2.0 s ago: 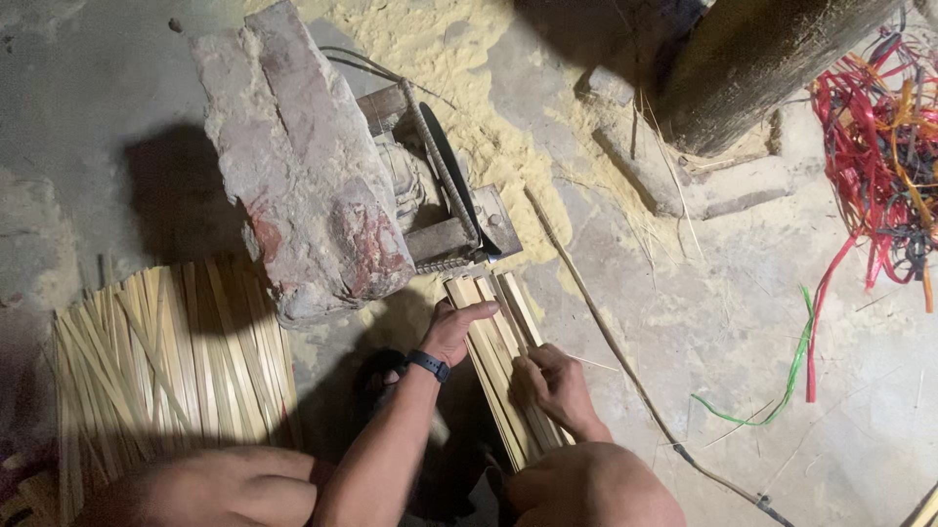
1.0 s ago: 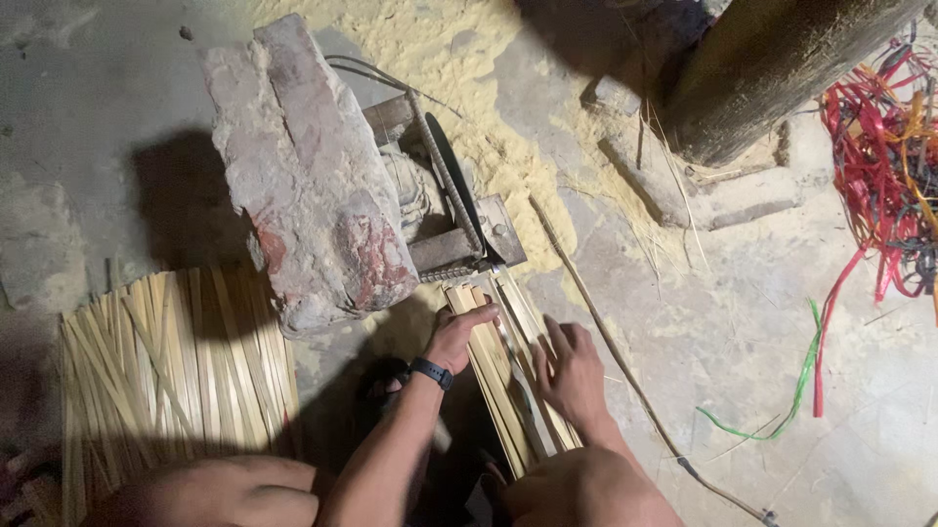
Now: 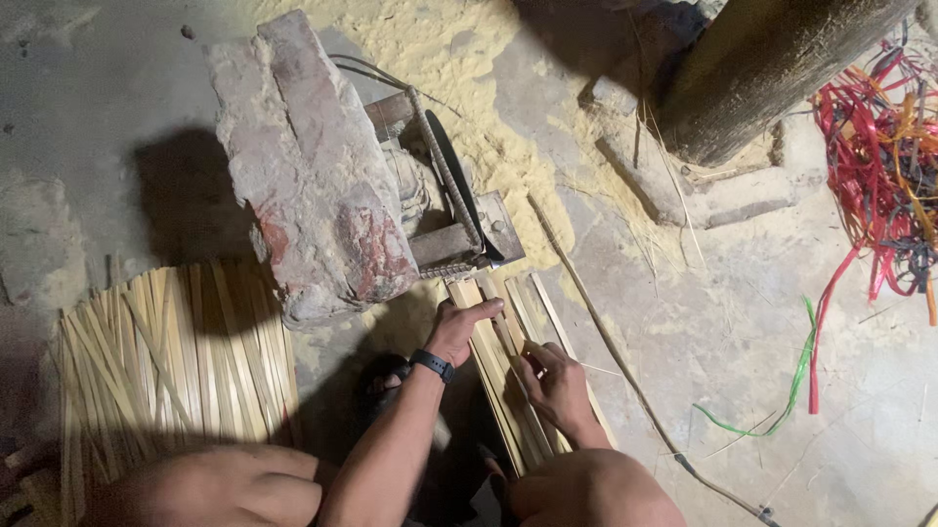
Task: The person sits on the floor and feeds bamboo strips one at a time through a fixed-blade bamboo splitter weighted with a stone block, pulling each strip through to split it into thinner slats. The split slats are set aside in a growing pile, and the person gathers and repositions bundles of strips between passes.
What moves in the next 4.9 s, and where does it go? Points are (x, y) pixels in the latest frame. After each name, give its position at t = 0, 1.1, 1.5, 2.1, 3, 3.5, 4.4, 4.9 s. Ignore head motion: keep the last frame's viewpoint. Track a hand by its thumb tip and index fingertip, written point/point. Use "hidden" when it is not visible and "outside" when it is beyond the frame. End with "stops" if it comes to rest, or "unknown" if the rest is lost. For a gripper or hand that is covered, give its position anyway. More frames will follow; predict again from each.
left hand: (499, 306)/(498, 307) (484, 313)/(493, 285) (482, 326)/(498, 298) (491, 313)/(494, 307) (486, 308)/(490, 304) (495, 302)/(498, 299) (498, 304)/(500, 301) (498, 312)/(496, 304)
right hand: (522, 359)/(523, 344) (517, 364)/(516, 353) (524, 360)/(519, 348) (515, 362)/(515, 351) (505, 285)/(507, 289) (526, 347)/(522, 335) (527, 349)/(525, 335) (520, 307)/(515, 290)

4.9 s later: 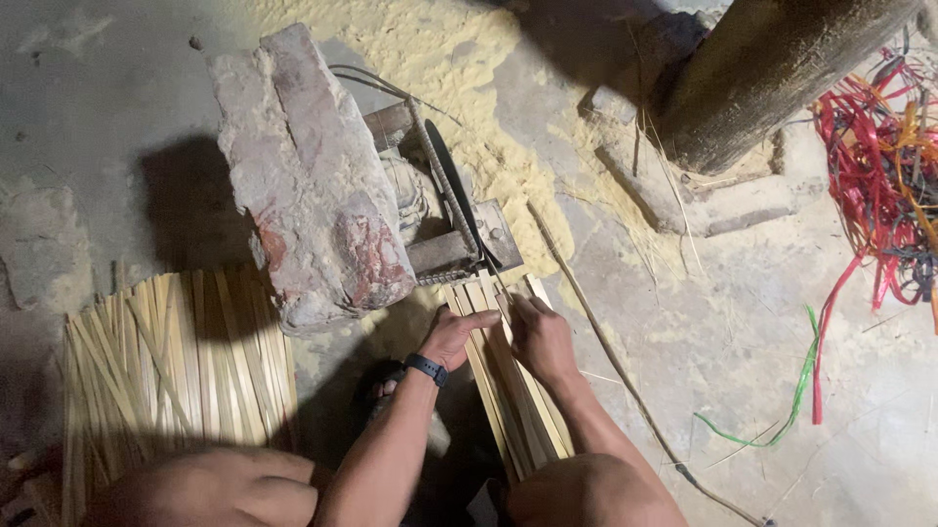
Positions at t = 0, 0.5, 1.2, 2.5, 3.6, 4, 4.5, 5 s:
right hand: (516, 314)/(512, 298) (522, 332)/(517, 310) (523, 364)/(522, 338) (507, 304)/(504, 290) (507, 318)/(512, 302) (531, 351)/(523, 329) (521, 326)/(519, 307) (531, 336)/(527, 316)

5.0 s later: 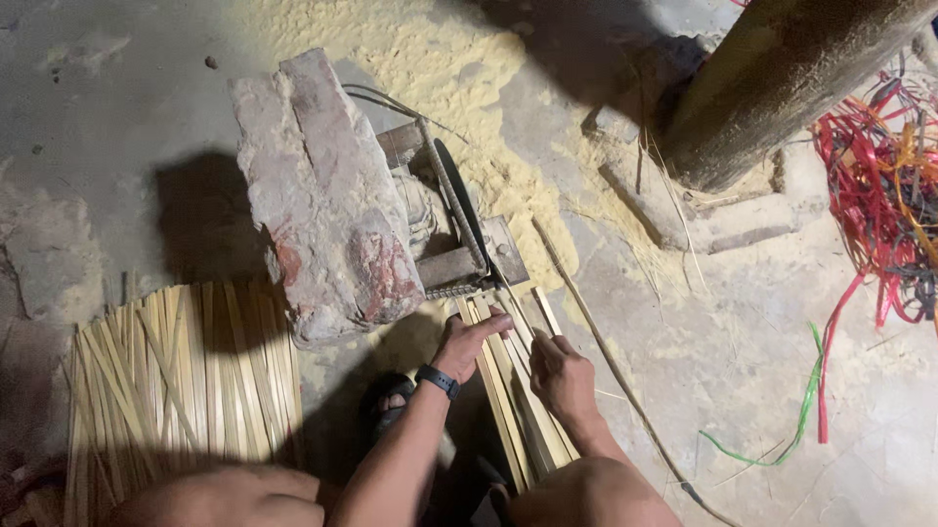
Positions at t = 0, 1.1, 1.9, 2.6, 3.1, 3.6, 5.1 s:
left hand: (504, 322)/(503, 319) (497, 326)/(451, 324) (502, 324)/(502, 315) (509, 327)/(511, 326) (499, 327)/(457, 324) (494, 336)/(499, 316) (497, 327)/(491, 321)
right hand: (538, 352)/(533, 331) (531, 351)/(527, 336) (535, 350)/(533, 334) (533, 360)/(530, 349) (539, 357)/(541, 325) (524, 334)/(521, 322) (519, 326)/(516, 313)

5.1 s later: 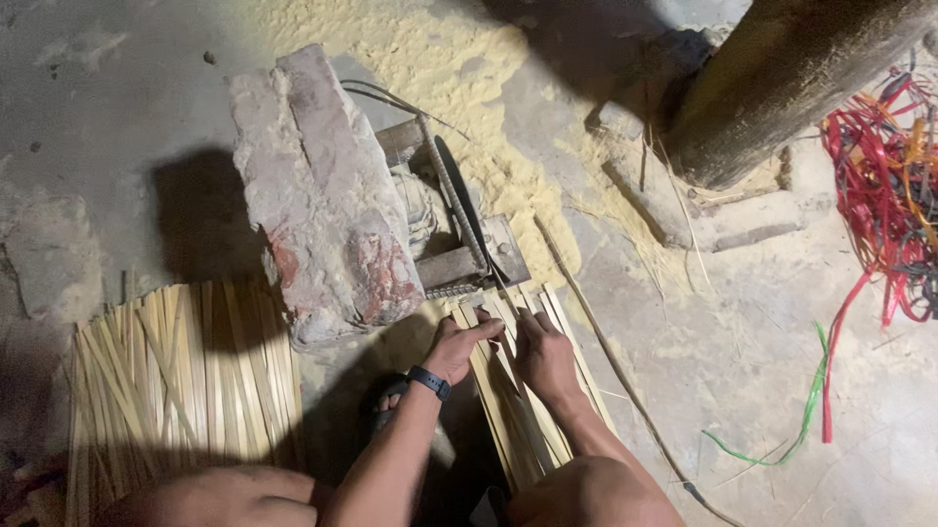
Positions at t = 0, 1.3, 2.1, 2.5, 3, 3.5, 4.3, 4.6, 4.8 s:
left hand: (498, 328)/(492, 321) (506, 334)/(504, 329) (504, 333)/(498, 331) (494, 345)/(505, 316) (504, 330)/(474, 303) (502, 335)/(508, 323) (496, 337)/(500, 331) (494, 326)/(491, 325) (495, 319)/(481, 316)
right hand: (520, 328)/(517, 314) (551, 377)/(560, 349) (527, 362)/(533, 327) (534, 355)/(533, 341) (535, 352)/(532, 339) (527, 390)/(526, 374) (533, 385)/(529, 367) (541, 368)/(535, 339) (525, 344)/(523, 314)

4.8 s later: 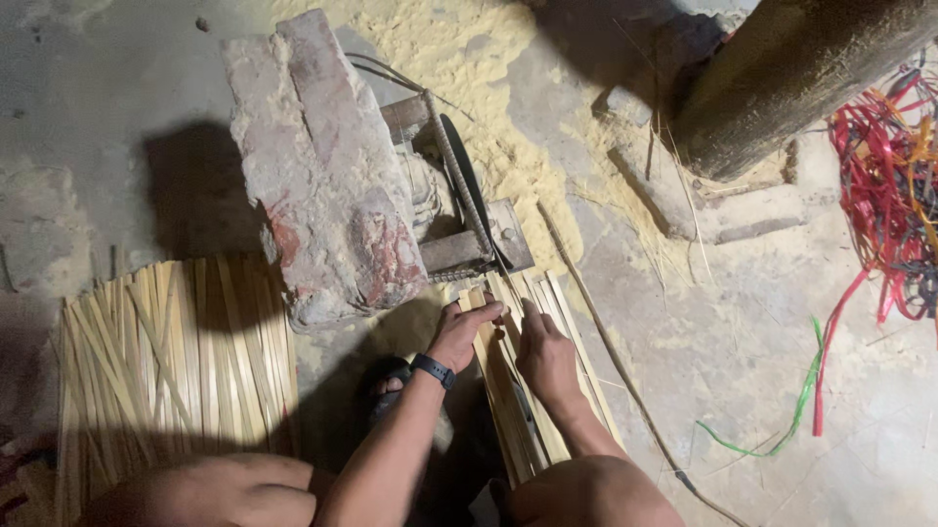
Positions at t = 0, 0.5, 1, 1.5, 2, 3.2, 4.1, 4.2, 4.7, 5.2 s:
left hand: (497, 305)/(482, 301) (502, 308)/(485, 300) (497, 316)/(489, 296) (513, 320)/(498, 313) (492, 313)/(492, 305) (496, 307)/(485, 293) (502, 316)/(497, 303) (504, 318)/(500, 305) (492, 335)/(506, 306) (504, 323)/(501, 308)
right hand: (528, 331)/(526, 300) (550, 362)/(555, 338) (516, 314)/(517, 290) (516, 378)/(520, 364) (538, 341)/(531, 323) (516, 306)/(518, 282) (522, 322)/(518, 307) (533, 332)/(530, 312) (535, 351)/(534, 331) (518, 307)/(519, 311)

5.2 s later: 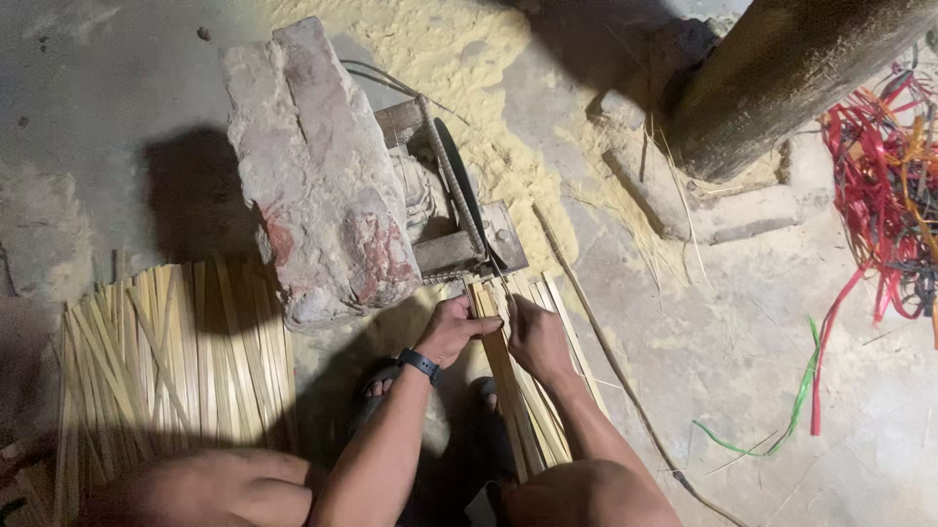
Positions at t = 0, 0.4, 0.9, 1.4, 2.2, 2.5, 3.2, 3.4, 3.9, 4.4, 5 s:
left hand: (498, 323)/(496, 308) (501, 315)/(500, 303) (496, 308)/(494, 296) (500, 305)/(498, 298) (500, 308)/(499, 297) (495, 312)/(499, 298) (498, 305)/(502, 296) (494, 316)/(500, 301) (509, 318)/(502, 309) (485, 305)/(482, 302) (503, 299)/(503, 298)
right hand: (511, 306)/(513, 311) (529, 367)/(521, 358) (515, 306)/(514, 304) (527, 370)/(531, 345) (532, 367)/(542, 342) (525, 332)/(520, 314) (530, 348)/(525, 327) (520, 314)/(514, 294) (512, 380)/(525, 347) (520, 317)/(517, 300) (531, 365)/(528, 349)

